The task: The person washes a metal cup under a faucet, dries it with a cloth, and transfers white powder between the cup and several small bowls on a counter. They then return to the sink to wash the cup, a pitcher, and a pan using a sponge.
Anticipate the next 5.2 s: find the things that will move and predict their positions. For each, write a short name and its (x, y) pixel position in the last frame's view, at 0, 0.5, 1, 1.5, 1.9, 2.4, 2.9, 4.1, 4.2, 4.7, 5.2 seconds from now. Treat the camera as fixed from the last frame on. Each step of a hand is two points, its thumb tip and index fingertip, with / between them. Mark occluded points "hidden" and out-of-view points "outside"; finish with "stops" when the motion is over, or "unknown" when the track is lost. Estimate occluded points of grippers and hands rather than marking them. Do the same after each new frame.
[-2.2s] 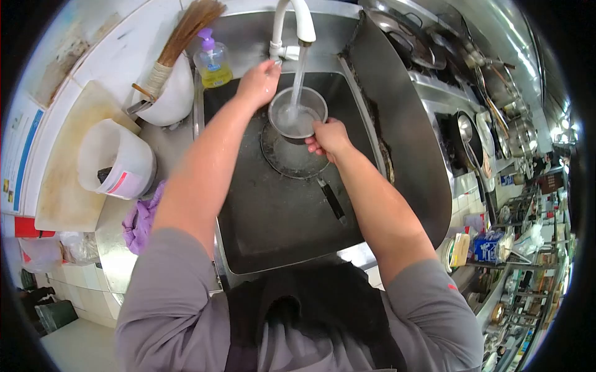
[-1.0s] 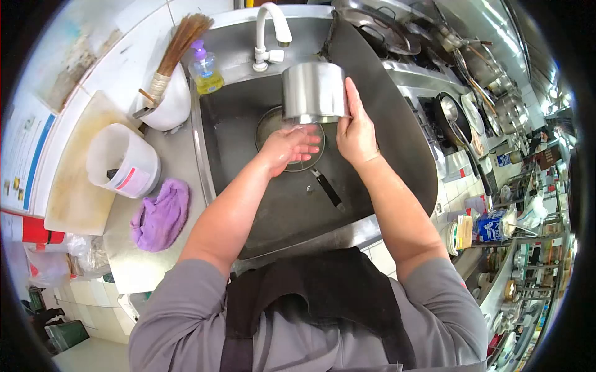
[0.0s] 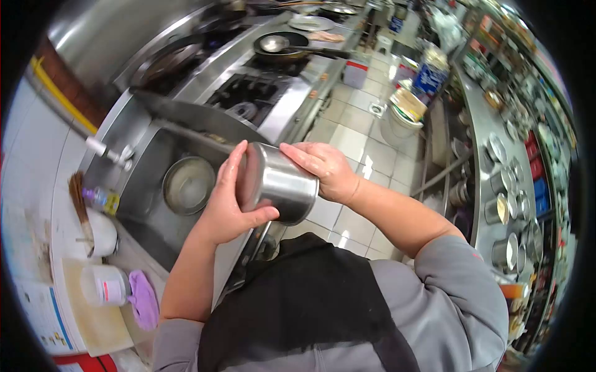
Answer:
stainless steel cup: (278, 183) (431, 76) (395, 158) (368, 158) (345, 181) (352, 192) (397, 204) outside outside hidden hidden
left hand: (274, 210)/(242, 143) (450, 80)/(411, 32) (393, 139)/(391, 146) (376, 167)/(380, 144) (353, 192)/(342, 170) (354, 204)/(348, 180) (397, 214)/(397, 197) outside/(504, 367) unknown
right hand: (299, 170)/(284, 148) (507, 141)/(496, 125) (436, 253)/(439, 251) (469, 316)/(470, 315) unknown

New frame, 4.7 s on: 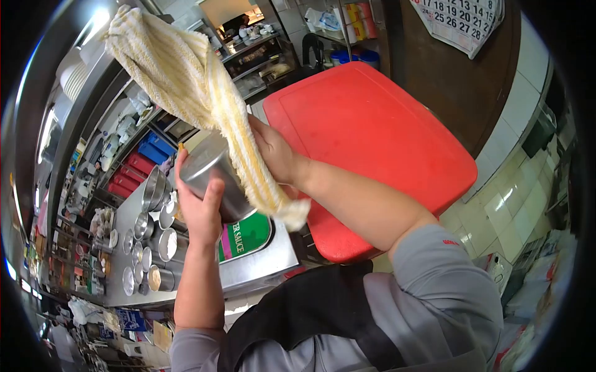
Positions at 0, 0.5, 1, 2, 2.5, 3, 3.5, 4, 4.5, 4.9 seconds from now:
stainless steel cup: (216, 177) (221, 165) (237, 170) (203, 169) (208, 156) (189, 155) (183, 162) (236, 149) (226, 149) (214, 162)
yellow and white striped towel: (210, 102) (212, 97) (199, 108) (146, 110) (157, 117) (162, 131) (158, 125) (183, 118) (197, 97) (195, 120)
left hand: (217, 181)/(185, 150) (229, 188)/(203, 135) (220, 180)/(203, 133) (214, 162)/(226, 174) (214, 156)/(227, 166) (180, 160)/(202, 162) (190, 159)/(209, 166) (200, 175)/(213, 190) (168, 158)/(195, 141) (194, 162)/(230, 160)
right hand: (240, 120)/(223, 113) (251, 93)/(224, 111) (254, 101)/(233, 111) (232, 154)/(223, 143) (232, 156)/(232, 146) (221, 161)/(221, 121) (223, 176)/(218, 132) (250, 115)/(231, 120) (254, 103)/(236, 117) (231, 151)/(228, 135)

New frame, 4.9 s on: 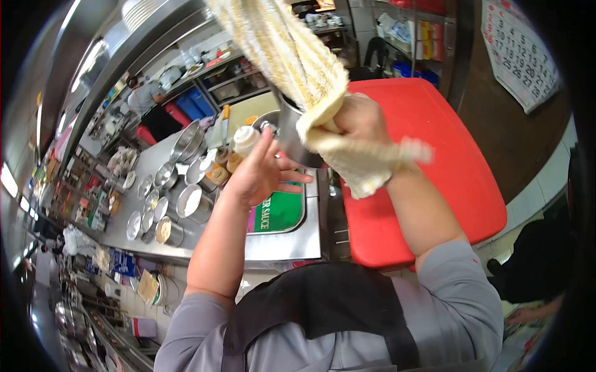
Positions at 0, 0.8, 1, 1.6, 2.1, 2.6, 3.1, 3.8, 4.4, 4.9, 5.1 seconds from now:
stainless steel cup: (296, 130) (316, 165) (283, 136) (286, 123) (304, 100) (295, 118) (280, 137) (289, 138) stops
yellow and white striped towel: (303, 79) (304, 74) (270, 62) (276, 39) (245, 38) (233, 39) (254, 44) (276, 48) (276, 48) (279, 54) (281, 59)
left hand: (264, 123)/(296, 135) (289, 160)/(296, 156) (282, 120)/(269, 107) (292, 116)/(266, 81) (304, 137)/(256, 80) (303, 141)/(264, 79) (262, 147)/(242, 110) (275, 147)/(257, 100) (288, 159)/(257, 103) (293, 166)/(257, 96) (285, 155)/(260, 97)
right hand: (321, 124)/(318, 108) (314, 109)/(319, 98) (299, 176)/(296, 157) (293, 153)/(286, 129) (297, 157)/(288, 127) (296, 186)/(281, 142) (293, 210)/(270, 148) (314, 169)/(289, 132) (305, 177)/(280, 131) (310, 161)/(282, 133) (308, 154)/(282, 132)

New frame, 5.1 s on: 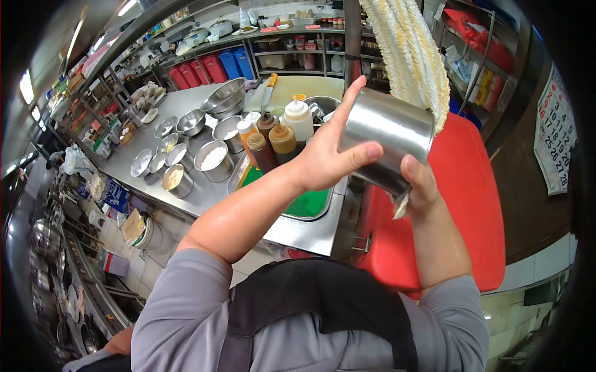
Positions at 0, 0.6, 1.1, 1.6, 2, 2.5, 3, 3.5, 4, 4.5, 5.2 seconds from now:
stainless steel cup: (387, 139) (301, 150) (312, 177) (349, 142) (345, 154) (338, 169) (342, 152) (346, 145) (337, 147) (333, 141) (326, 131)
yellow and white striped towel: (410, 60) (424, 119) (384, 135) (377, 94) (373, 100) (358, 93) (373, 84) (378, 88) (373, 91) (368, 91) (373, 101)
left hand: (381, 154)/(357, 82) (280, 118)/(311, 114) (300, 131)/(337, 130) (315, 142)/(327, 136) (323, 159)/(326, 164) (322, 151)/(317, 149) (324, 138)/(317, 138) (307, 139)/(317, 133) (324, 141)/(325, 141) (322, 132)/(324, 134) (306, 135)/(315, 133)
right hand: (406, 164)/(371, 128) (507, 124)/(492, 101) (406, 135)/(396, 111) (381, 131)/(385, 114) (371, 128)/(381, 109) (356, 146)/(358, 136) (367, 140)/(368, 130) (373, 137)/(375, 126) (360, 146)/(365, 135) (351, 153)/(357, 142) (379, 124)/(373, 120)

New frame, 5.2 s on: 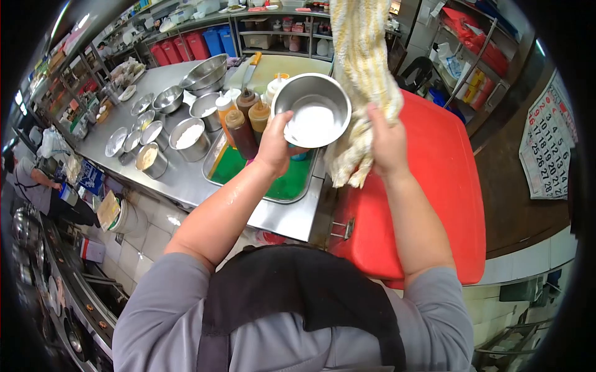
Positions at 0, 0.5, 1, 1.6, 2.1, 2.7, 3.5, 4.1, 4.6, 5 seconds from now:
stainless steel cup: (311, 111) (339, 141) (361, 131) (373, 102) (335, 119) (305, 75) (346, 99) (400, 110) (396, 101) (378, 89)
yellow and white striped towel: (365, 84) (365, 81) (387, 70) (403, 74) (408, 79) (375, 78) (373, 73) (381, 20) (389, 16) (357, 15)
left hand: (289, 114)/(298, 112) (332, 138)/(332, 101) (377, 122)/(372, 88) (383, 98)/(371, 72) (302, 88)/(323, 90) (272, 72)/(278, 53) (332, 103)/(337, 64) (407, 101)/(368, 52) (386, 122)/(366, 40) (376, 109)/(349, 39)
right hand: (369, 108)/(362, 103) (350, 122)/(341, 112) (362, 140)/(352, 132) (382, 104)/(370, 97) (440, 92)/(423, 77) (410, 96)/(385, 84) (329, 165)/(328, 139) (346, 194)/(336, 150) (384, 168)/(367, 125) (360, 156)/(352, 134)

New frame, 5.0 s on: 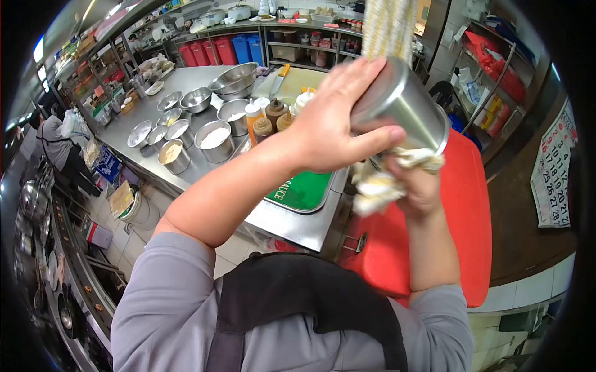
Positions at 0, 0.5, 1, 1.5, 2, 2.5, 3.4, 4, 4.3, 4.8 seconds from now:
stainless steel cup: (402, 112) (413, 130) (412, 133) (416, 113) (397, 120) (349, 166) (353, 132) (366, 183) (384, 169) (368, 158)
yellow and white striped towel: (388, 42) (397, 47) (400, 41) (378, 12) (403, 28) (388, 102) (410, 86) (410, 95) (409, 80) (395, 103)
left hand: (401, 129)/(380, 64) (404, 141)/(400, 72) (420, 150)/(392, 78) (399, 176)/(388, 63) (388, 121)/(360, 82) (347, 207)/(351, 124) (313, 114)/(340, 125) (347, 152)/(344, 164) (343, 173)/(351, 179) (345, 154)/(356, 169)
right hand: (381, 171)/(376, 151) (380, 179)/(370, 148) (369, 189)/(368, 157) (430, 180)/(421, 121) (381, 167)/(384, 142) (377, 145)/(362, 133) (391, 145)/(395, 124) (390, 141)/(374, 136) (428, 128)/(409, 123) (406, 132)/(384, 123)

